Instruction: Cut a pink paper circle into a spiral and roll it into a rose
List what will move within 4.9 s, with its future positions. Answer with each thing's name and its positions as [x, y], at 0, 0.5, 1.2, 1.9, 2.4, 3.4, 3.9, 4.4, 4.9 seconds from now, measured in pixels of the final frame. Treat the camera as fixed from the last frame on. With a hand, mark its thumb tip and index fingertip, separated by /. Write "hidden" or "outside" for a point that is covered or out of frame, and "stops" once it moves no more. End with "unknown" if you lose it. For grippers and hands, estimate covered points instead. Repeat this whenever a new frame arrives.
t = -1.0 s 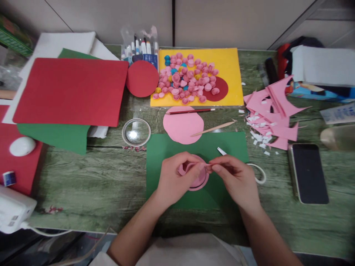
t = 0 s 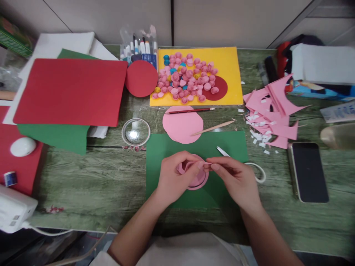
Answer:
pink paper spiral: [196, 173] [195, 173] [196, 172] [196, 171] [195, 171] [206, 211] [211, 223] [204, 202] [208, 214]
left hand: [201, 163]/[202, 166] [201, 163]/[202, 166] [203, 165]/[203, 168] [207, 169]/[207, 171] [213, 174]/[213, 177] [234, 230]/[237, 222] [237, 245]/[244, 231] [235, 227]/[233, 226] [225, 203]/[229, 195]
right hand: [210, 165]/[206, 161] [210, 165]/[207, 163] [209, 168]/[208, 168] [208, 171]/[213, 172] [209, 177]/[218, 178] [223, 206]/[238, 206] [228, 217]/[248, 219] [223, 207]/[250, 220] [228, 195]/[237, 197]

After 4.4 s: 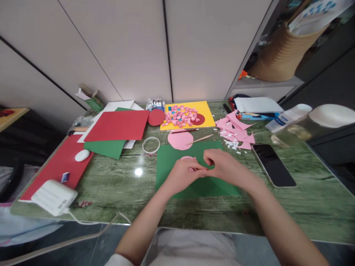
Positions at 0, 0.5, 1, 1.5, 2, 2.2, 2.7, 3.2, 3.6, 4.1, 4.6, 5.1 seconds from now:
left hand: [207, 172]/[208, 176] [197, 155]/[201, 155] [203, 156]/[210, 150] [196, 155]/[199, 144] [197, 165]/[198, 163] [199, 169]/[200, 166] [206, 178]/[207, 177] [197, 166]/[197, 163] [199, 167]/[199, 158] [200, 171]/[199, 156] [203, 173]/[201, 162] [203, 175]/[203, 164]
right hand: [203, 169]/[213, 166] [201, 156]/[205, 156] [210, 150]/[204, 144] [203, 149]/[201, 148] [196, 163]/[201, 163] [197, 166]/[203, 167] [203, 171]/[210, 173] [201, 170]/[211, 172] [202, 167]/[196, 163] [206, 165]/[200, 163] [204, 169]/[205, 171] [202, 172]/[203, 174]

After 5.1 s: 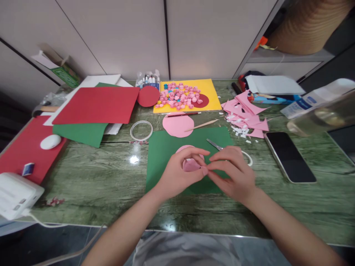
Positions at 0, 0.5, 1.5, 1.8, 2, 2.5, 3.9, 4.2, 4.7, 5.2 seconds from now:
left hand: [210, 171]/[209, 155] [208, 167]/[205, 151] [211, 174]/[209, 157] [209, 171]/[206, 157] [208, 171]/[205, 156] [209, 169]/[206, 153] [208, 169]/[204, 152] [208, 169]/[204, 153] [213, 176]/[209, 161] [213, 178]/[212, 162]
right hand: [208, 166]/[209, 170] [210, 165]/[202, 162] [208, 166]/[210, 171] [208, 166]/[207, 167] [210, 166]/[201, 164] [209, 164]/[201, 162] [207, 166]/[206, 167] [208, 165]/[199, 162] [208, 166]/[211, 171] [207, 167]/[213, 175]

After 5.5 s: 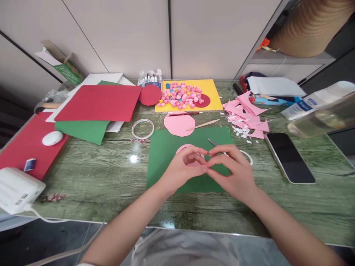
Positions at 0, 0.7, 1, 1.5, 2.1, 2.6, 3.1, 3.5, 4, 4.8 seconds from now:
left hand: [211, 170]/[208, 157] [209, 165]/[207, 154] [211, 170]/[209, 158] [209, 162]/[204, 152] [209, 165]/[205, 155] [210, 165]/[205, 155] [209, 160]/[202, 152] [210, 164]/[204, 155] [209, 163]/[203, 154] [208, 161]/[203, 152]
right hand: [208, 164]/[209, 167] [207, 162]/[202, 162] [207, 163]/[211, 169] [207, 161]/[204, 162] [207, 161]/[205, 164] [206, 161]/[207, 164] [207, 160]/[199, 158] [208, 160]/[210, 163] [206, 160]/[207, 163] [209, 158]/[203, 158]

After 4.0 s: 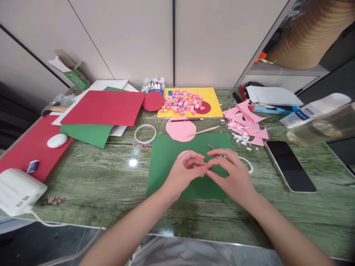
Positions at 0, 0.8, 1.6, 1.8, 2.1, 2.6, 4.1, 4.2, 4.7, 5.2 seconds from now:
left hand: [211, 169]/[205, 160] [209, 167]/[204, 158] [214, 175]/[210, 166] [215, 176]/[211, 167] [210, 171]/[206, 161] [209, 169]/[206, 160] [209, 170]/[205, 160] [209, 169]/[205, 160] [212, 171]/[209, 162] [208, 167]/[204, 159]
right hand: [208, 166]/[209, 169] [210, 164]/[204, 164] [210, 168]/[214, 173] [209, 168]/[213, 173] [209, 167]/[205, 167] [208, 168]/[196, 162] [208, 167]/[199, 165] [208, 166]/[198, 163] [209, 167]/[211, 172] [208, 166]/[204, 165]

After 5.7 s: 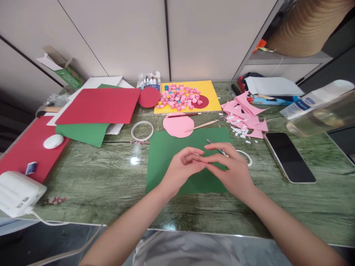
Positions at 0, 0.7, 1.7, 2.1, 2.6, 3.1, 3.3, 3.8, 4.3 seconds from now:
right hand: [207, 160]/[202, 163] [206, 161]/[205, 164] [206, 161]/[206, 163] [205, 161]/[209, 167] [205, 163]/[200, 163] [205, 161]/[203, 164] [206, 161]/[207, 166] [205, 163]/[200, 163] [205, 161]/[201, 161]

